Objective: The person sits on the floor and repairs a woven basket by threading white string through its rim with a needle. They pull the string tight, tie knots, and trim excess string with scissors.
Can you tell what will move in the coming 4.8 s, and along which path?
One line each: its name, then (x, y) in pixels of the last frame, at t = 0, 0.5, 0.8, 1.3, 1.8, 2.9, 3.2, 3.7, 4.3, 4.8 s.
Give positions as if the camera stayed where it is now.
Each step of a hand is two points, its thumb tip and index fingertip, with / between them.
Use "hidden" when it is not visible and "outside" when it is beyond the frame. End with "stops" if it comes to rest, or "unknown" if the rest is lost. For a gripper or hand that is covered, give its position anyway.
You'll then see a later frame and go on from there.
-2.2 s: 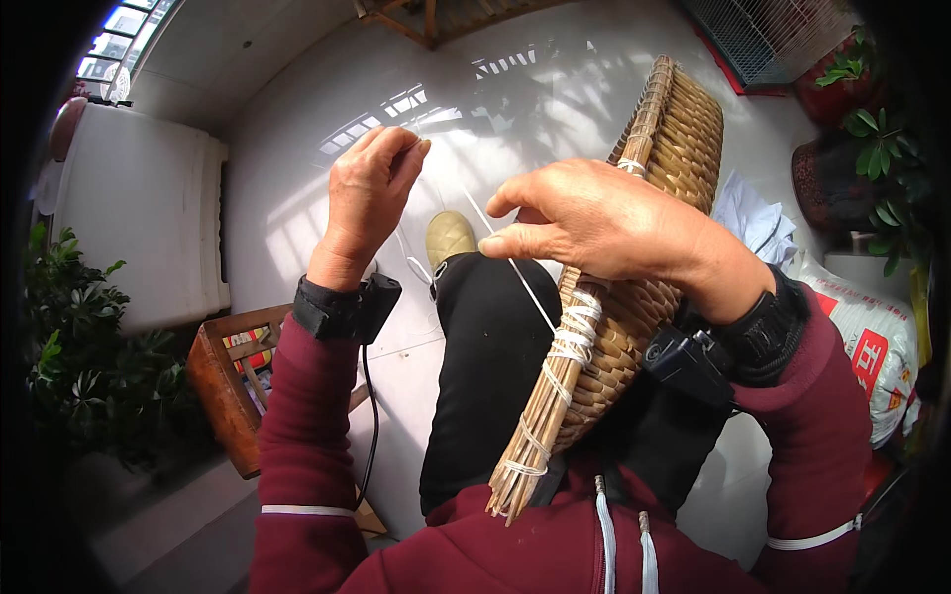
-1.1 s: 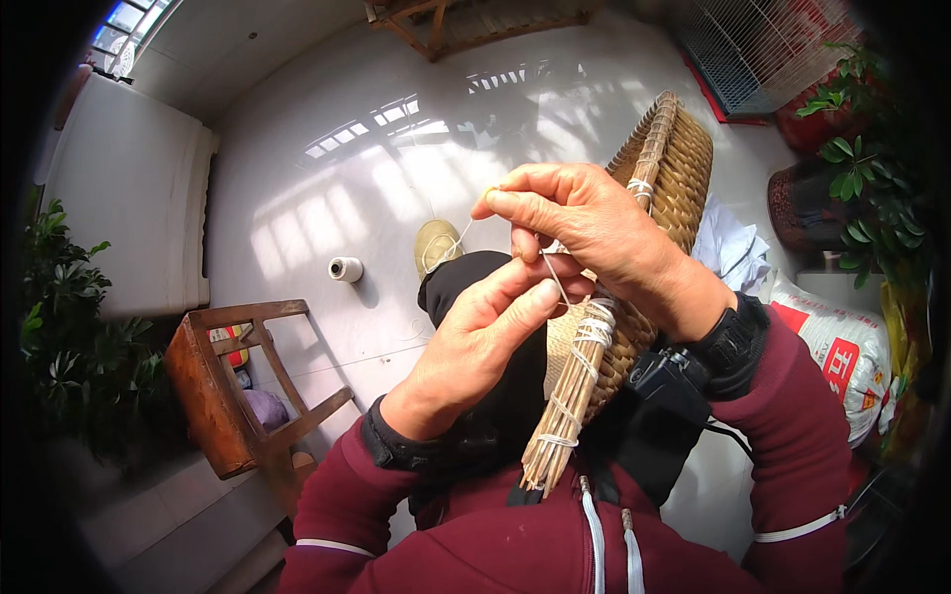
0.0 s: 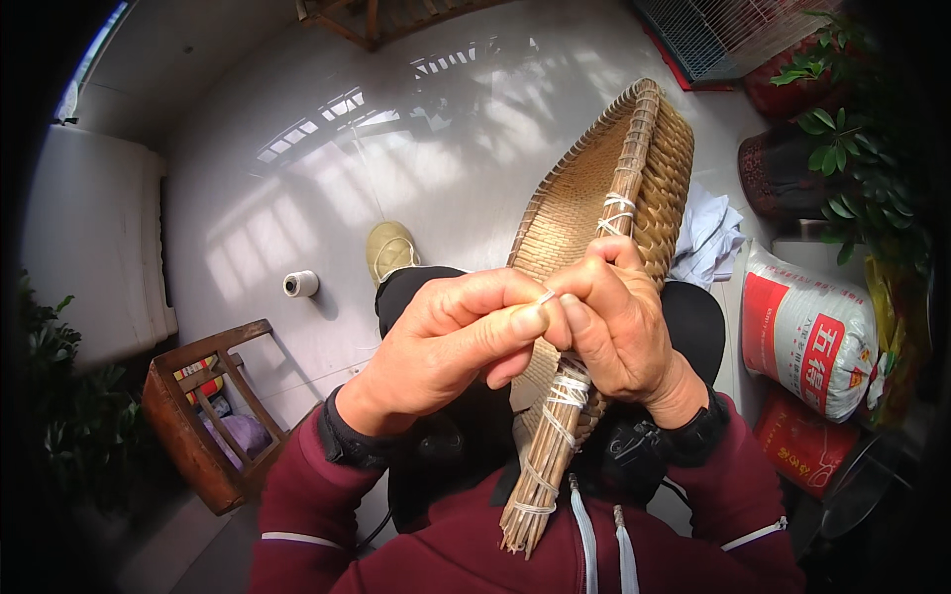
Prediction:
white string: (547, 298) (686, 342) (777, 355) (727, 341) (673, 357) (709, 487) (762, 507) (772, 509) (781, 453) (778, 459)
left hand: (546, 311)/(568, 336) (629, 375)/(623, 391) (613, 357)/(606, 381) (580, 329)/(576, 348) (551, 292)/(557, 316) (366, 107)/(387, 128) (853, 455)/(852, 408) (845, 450)/(823, 466) (896, 395)/(871, 418) (904, 396)/(875, 423)
right hand: (550, 308)/(546, 302) (698, 339)/(677, 352) (889, 374)/(872, 376) (877, 441)/(873, 452) (791, 479)/(788, 483) (757, 493)/(755, 493) (814, 451)/(805, 442) (834, 442)/(822, 432) (779, 439)/(773, 426) (777, 433)/(768, 429)

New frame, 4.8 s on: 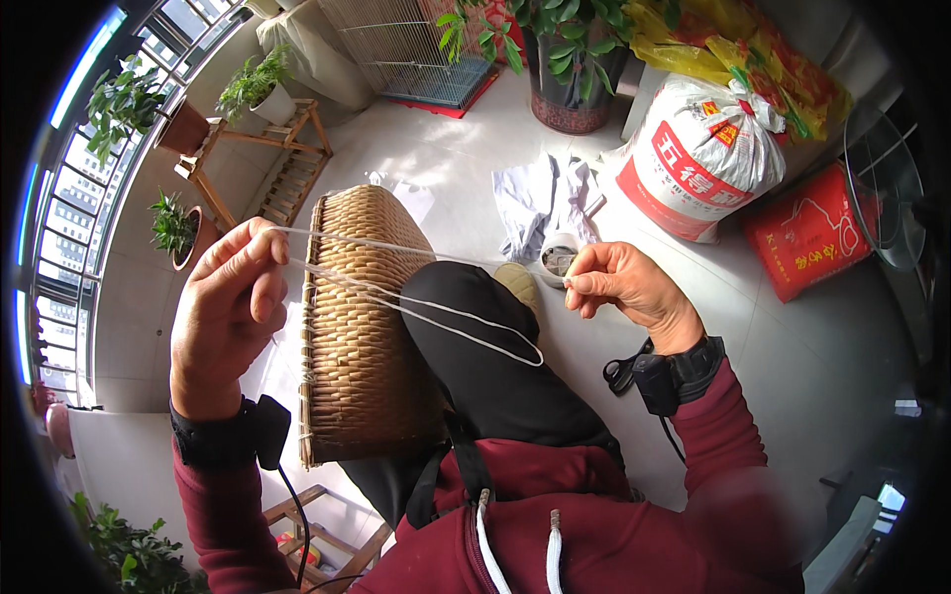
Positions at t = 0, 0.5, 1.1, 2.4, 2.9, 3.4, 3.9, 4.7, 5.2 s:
white string: (438, 309) (456, 309) (448, 318) (383, 327) (394, 332) (393, 334) (384, 313) (400, 337) (411, 341)
left hand: (260, 231)/(277, 254) (309, 248)/(331, 234) (446, 330)/(446, 318) (374, 355)/(382, 351) (388, 367)/(397, 351) (398, 362)/(414, 363) (380, 330)/(397, 319) (375, 334)/(381, 327) (390, 337)/(397, 338)
right hand: (574, 279)/(570, 284) (580, 275)/(577, 275) (473, 312)/(474, 304) (410, 315)/(408, 284) (414, 319)/(417, 314) (409, 348)/(409, 343) (398, 354)/(398, 341) (414, 368)/(423, 366) (445, 384)/(450, 377)

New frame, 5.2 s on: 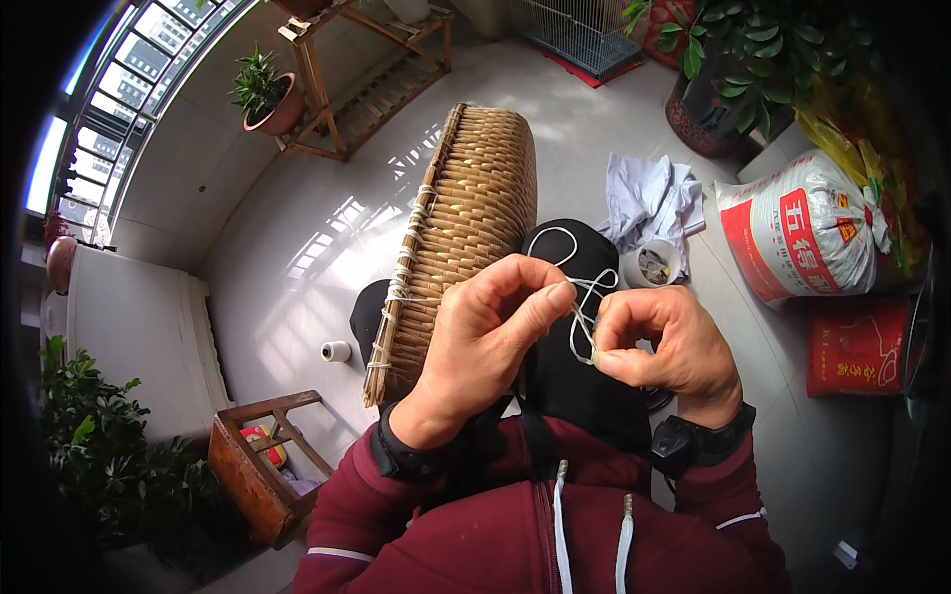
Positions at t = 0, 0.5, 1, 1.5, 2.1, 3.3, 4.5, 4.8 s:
white string: (584, 304) (593, 301) (589, 301) (586, 304) (605, 293) (741, 276) (517, 256) (524, 254)
left hand: (568, 292)/(566, 294) (565, 301)/(567, 290) (582, 317)/(578, 272) (562, 287)/(555, 285) (551, 279)/(562, 286) outside (404, 341)/(412, 297) (406, 345)/(410, 300)
right hand: (599, 363)/(611, 358) (612, 355)/(617, 345) (607, 349)/(614, 342) (599, 363)/(606, 356) (664, 298)/(674, 301) (878, 405)/(876, 401) (588, 235)/(595, 233) (450, 316)/(444, 309)

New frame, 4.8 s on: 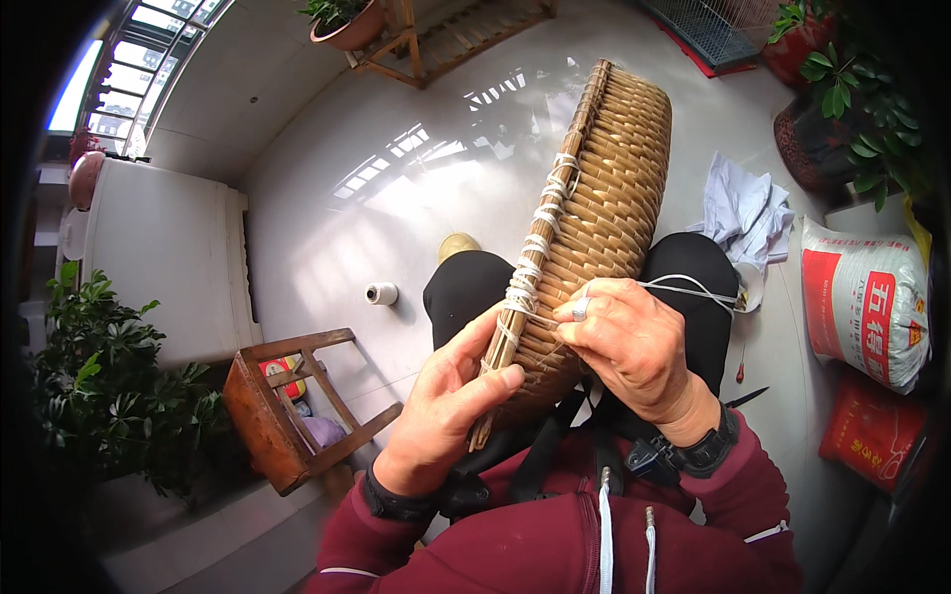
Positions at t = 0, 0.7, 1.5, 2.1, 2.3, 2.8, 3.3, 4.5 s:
woven wicker basket: (591, 238) (595, 177) (590, 156) (613, 179) (609, 191) (552, 295) (527, 286) (537, 276)
white string: (684, 287) (499, 257) (533, 313) (506, 242) (505, 245) (535, 288) (554, 284) (551, 297)
metal sewing needle: hidden hidden (407, 216) (525, 159) (525, 167) hidden hidden hidden
left hand: (524, 374)/(526, 301) (536, 369)/(531, 295) (556, 372)/(561, 297) (515, 403)/(488, 319) (501, 403)/(473, 336) (497, 432)/(460, 397) (488, 433)/(461, 414) (511, 464)/(480, 434)
right hand: (573, 334)/(573, 328) (521, 263)/(541, 255) (405, 234)/(425, 236) (525, 187)/(523, 181) (525, 200)/(525, 196) (553, 189)/(549, 191) (571, 181)/(564, 199) (568, 195)/(580, 211)

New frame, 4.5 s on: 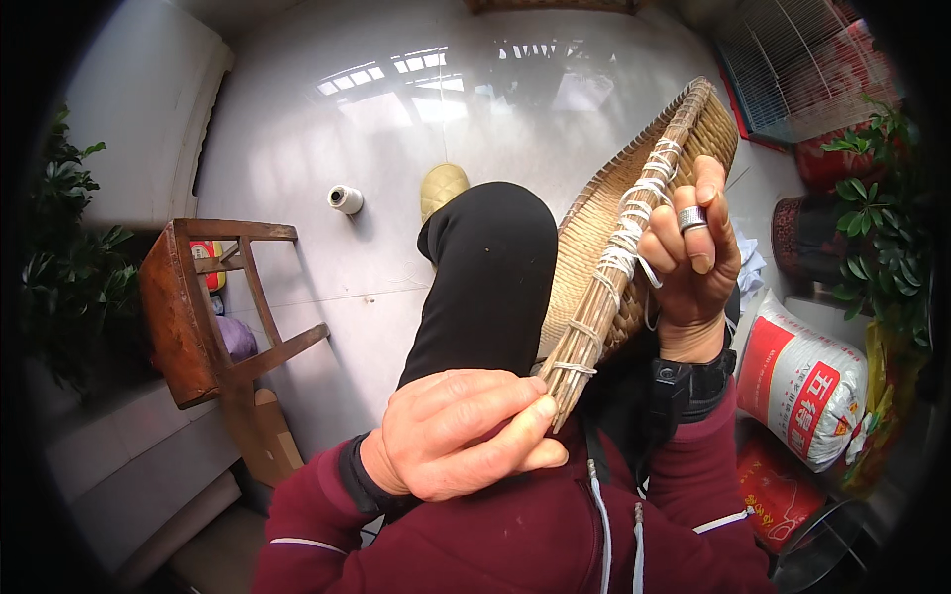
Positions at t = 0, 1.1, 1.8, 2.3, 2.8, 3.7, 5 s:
woven wicker basket: (624, 245) (643, 253) (637, 285) (640, 290) (639, 291) (648, 279) (672, 225)
white string: (649, 273) (647, 277) (654, 280) (650, 280) (654, 284) (707, 311) (686, 270)
left hand: (556, 446)/(547, 408) (504, 416)/(527, 395) (541, 429)/(541, 412) (580, 405)/(514, 387) (522, 407)/(517, 381) (537, 384)/(504, 388) (553, 390)/(521, 390)
right hand: (719, 191)/(714, 209) (711, 206)/(707, 215) (704, 217)/(708, 210) (688, 203)/(693, 197) (681, 206)/(686, 199) (693, 224)/(688, 224) (708, 316)/(720, 301)

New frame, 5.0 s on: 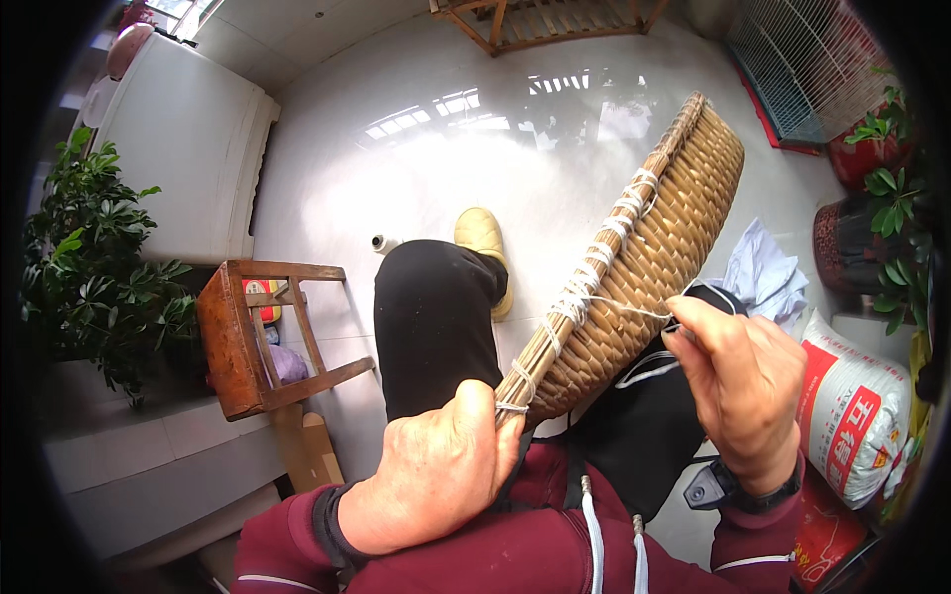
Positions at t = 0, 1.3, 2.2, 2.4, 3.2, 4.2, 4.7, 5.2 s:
woven wicker basket: (639, 260) (570, 276) (632, 271) (623, 270) stops
white string: (632, 309) (594, 352) (659, 325) (662, 324) (656, 317) (664, 315) (669, 311) (674, 309)
metal sewing needle: hidden hidden (635, 367) (617, 362) (574, 349) (570, 348) (570, 345) hidden
left hand: (515, 423)/(478, 420) (546, 427)/(500, 430) (486, 425)/(460, 407) (471, 432)/(449, 411) (471, 441)/(447, 419) (480, 438)/(455, 414) (480, 429)/(455, 418) (475, 429)/(453, 419)
right hand: (664, 356)/(668, 341) (569, 263)/(598, 248) (653, 377)/(665, 359) (642, 391)/(647, 359) (602, 385)/(602, 346) (603, 385)/(596, 347) (601, 377)/(600, 345) (600, 370)/(599, 338)

